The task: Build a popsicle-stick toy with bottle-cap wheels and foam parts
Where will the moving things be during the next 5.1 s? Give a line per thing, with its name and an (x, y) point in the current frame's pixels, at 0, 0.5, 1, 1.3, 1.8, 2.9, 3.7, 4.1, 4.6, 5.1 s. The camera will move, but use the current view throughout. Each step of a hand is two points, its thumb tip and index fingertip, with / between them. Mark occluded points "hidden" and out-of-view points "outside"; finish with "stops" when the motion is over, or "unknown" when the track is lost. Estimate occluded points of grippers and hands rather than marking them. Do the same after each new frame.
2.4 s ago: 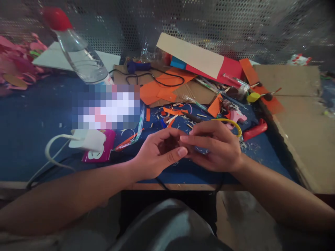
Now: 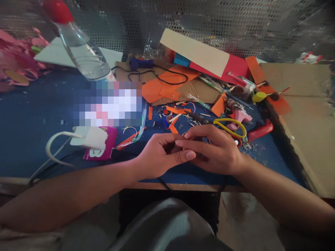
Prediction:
orange stick toy with yellow foam end and wooden crosspieces: (175, 130) (178, 137) (179, 137) (175, 130) (176, 132) stops
left hand: (205, 164)/(190, 155) (202, 161)/(194, 140) (202, 159)/(191, 142) (199, 150)/(189, 150) (204, 163)/(185, 159) (207, 165)/(184, 160) (204, 152)/(189, 158) (210, 165)/(187, 161) (202, 154)/(187, 155) (205, 158)/(185, 159)
right hand: (185, 153)/(177, 143) (189, 142)/(184, 139) (187, 145)/(183, 134) (185, 153)/(181, 136) (185, 153)/(179, 143) (184, 152)/(178, 142) (182, 165)/(181, 142) (183, 160)/(180, 142) (184, 160)/(186, 142) (184, 157)/(182, 144)

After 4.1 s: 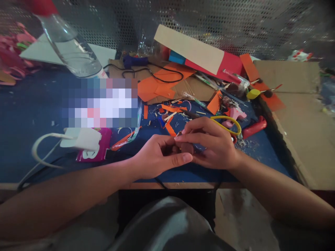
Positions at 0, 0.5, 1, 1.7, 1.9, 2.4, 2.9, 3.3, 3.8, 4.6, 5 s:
left hand: (205, 164)/(183, 160) (197, 153)/(183, 155) (199, 157)/(181, 158) (201, 156)/(182, 157) (199, 151)/(186, 157) (196, 151)/(192, 153) (195, 149)/(189, 153) (197, 151)/(184, 154) (201, 158)/(179, 158) (198, 158)/(185, 154) (196, 152)/(187, 154)
right hand: (179, 160)/(175, 141) (180, 159)/(181, 141) (180, 156)/(177, 143) (181, 150)/(176, 141) (179, 156)/(175, 139) (180, 163)/(175, 141) (177, 158)/(178, 138) (177, 157)/(175, 139) (177, 156)/(174, 141) (179, 152)/(176, 138) (181, 160)/(178, 138)

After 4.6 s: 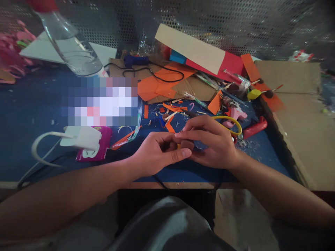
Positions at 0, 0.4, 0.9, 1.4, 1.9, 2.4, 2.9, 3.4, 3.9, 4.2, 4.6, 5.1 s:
orange stick toy with yellow foam end and wooden crosspieces: (172, 130) (172, 130) (171, 130) (175, 136) (172, 130) (172, 130) (172, 130) (175, 135) (174, 135) (175, 137) (176, 140) (180, 147)
left hand: (199, 158)/(185, 154) (197, 152)/(187, 154) (195, 145)/(185, 149) (183, 131)/(168, 153) (190, 142)/(185, 153) (196, 145)/(184, 147) (193, 142)/(185, 145) (167, 127)/(171, 121) (173, 138)/(169, 104) (175, 136)/(171, 106) (175, 136)/(175, 112) (171, 137)/(179, 118)
right hand: (179, 151)/(177, 138) (181, 160)/(178, 138) (180, 153)/(182, 138) (181, 150)/(182, 139) (182, 150)/(185, 143) (179, 151)/(180, 138) (181, 144)/(179, 134) (187, 136)/(187, 124) (190, 124)/(191, 111) (189, 125)/(194, 115) (187, 128)/(191, 117) (188, 129)/(201, 121)

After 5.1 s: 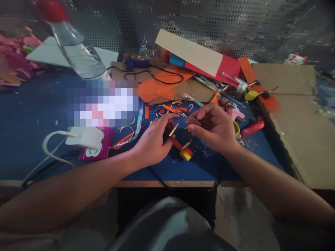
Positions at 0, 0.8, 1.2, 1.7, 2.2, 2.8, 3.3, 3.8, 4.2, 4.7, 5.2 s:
orange stick toy with yellow foam end and wooden crosspieces: (180, 146) (182, 152) (182, 152) (182, 152) (183, 154) (183, 159) (183, 161) (182, 160) (182, 153) (181, 141) (180, 137)
left hand: (171, 136)/(179, 118) (171, 144)/(181, 135) (171, 144)/(180, 135) (171, 144)/(179, 135) (173, 146)/(182, 138) (175, 150)/(184, 142) (175, 150)/(185, 142) (175, 149)/(185, 141) (173, 144)/(180, 138) (169, 137)/(176, 125) (171, 144)/(171, 123)
right hand: (187, 128)/(200, 120) (148, 110)/(127, 96) (145, 111)/(126, 98) (144, 111)/(126, 99) (152, 108)/(142, 99) (140, 111)/(123, 99) (142, 108)/(128, 92) (144, 108)/(132, 94) (151, 107)/(144, 97) (193, 116)/(192, 112) (195, 138)/(203, 109)

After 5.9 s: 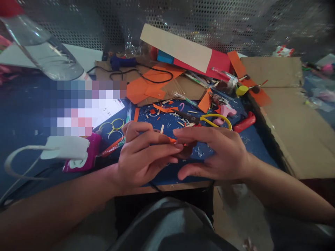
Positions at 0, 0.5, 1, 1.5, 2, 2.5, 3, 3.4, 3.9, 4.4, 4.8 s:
left hand: (176, 161)/(182, 153) (176, 186)/(164, 177) (181, 166)/(174, 157) (180, 164)/(178, 157) (178, 156)/(180, 161) (189, 171)/(178, 168) (182, 170)/(183, 163) (179, 169)/(184, 154) (179, 169)/(183, 150) stops
right hand: (174, 177)/(166, 136) (179, 155)/(177, 151) (178, 161)/(175, 159) (177, 162)/(173, 154) (176, 164)/(171, 153) (177, 174)/(171, 151) (189, 139)/(186, 125) (179, 147)/(183, 137) (179, 148)/(182, 139) (179, 153)/(183, 146) (180, 157)/(183, 145)

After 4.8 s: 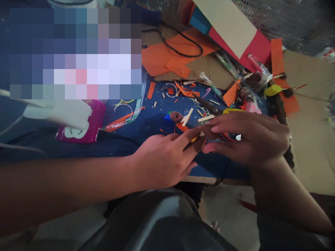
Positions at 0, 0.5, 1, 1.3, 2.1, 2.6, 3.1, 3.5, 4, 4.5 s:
right hand: (199, 148)/(209, 136) (201, 142)/(201, 128) (195, 170)/(210, 107) (194, 179)/(203, 111) (200, 176)/(197, 105) (201, 174)/(202, 104) (197, 175)/(197, 107) (198, 176)/(195, 108) (200, 175)/(199, 108) (198, 174)/(194, 109)

